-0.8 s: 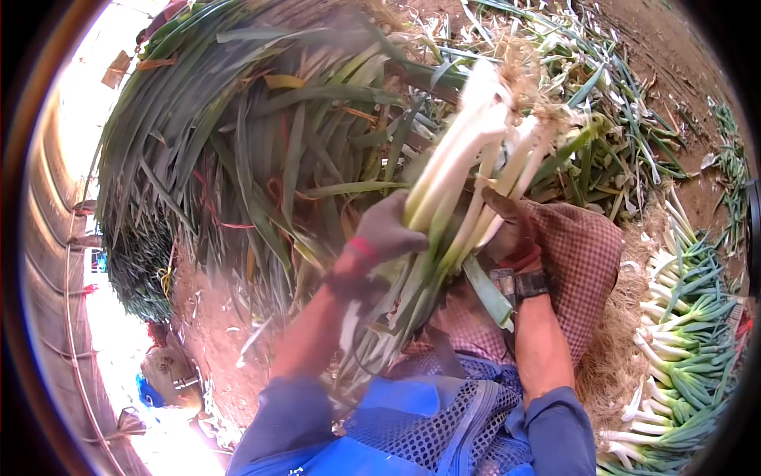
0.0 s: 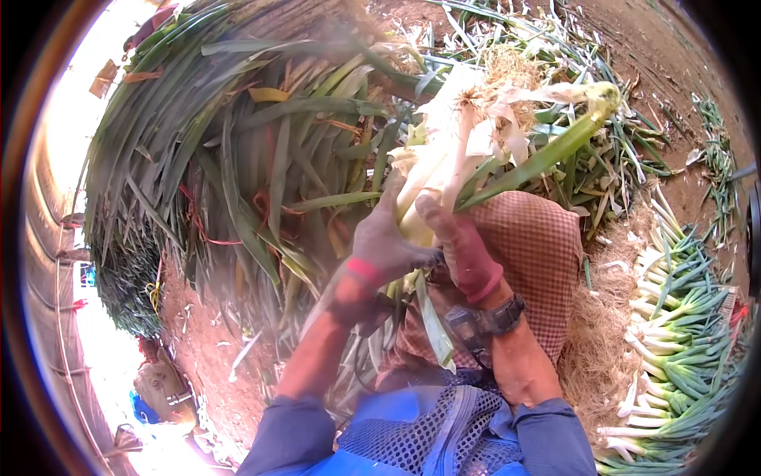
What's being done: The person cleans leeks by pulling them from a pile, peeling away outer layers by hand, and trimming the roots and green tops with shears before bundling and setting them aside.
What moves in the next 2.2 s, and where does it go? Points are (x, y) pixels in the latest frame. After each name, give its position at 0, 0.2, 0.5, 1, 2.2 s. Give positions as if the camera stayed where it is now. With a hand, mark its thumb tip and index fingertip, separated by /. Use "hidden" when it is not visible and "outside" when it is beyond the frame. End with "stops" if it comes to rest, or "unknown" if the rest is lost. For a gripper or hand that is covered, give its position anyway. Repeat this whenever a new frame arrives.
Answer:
bunch of leeks: (426, 217) (416, 213) (417, 213) (435, 239) (426, 254)
green outer leek leaf: (545, 157) (537, 93) (526, 49) (503, 65) hidden
left hand: (440, 250)/(398, 174) (428, 249)/(396, 175) (430, 249)/(401, 178) (462, 247)/(440, 189) (449, 242)/(449, 194)
right hand: (434, 203)/(414, 194) (491, 149)/(439, 140) (530, 99)/(525, 93) (517, 86)/(531, 73) (515, 129)/(517, 125)

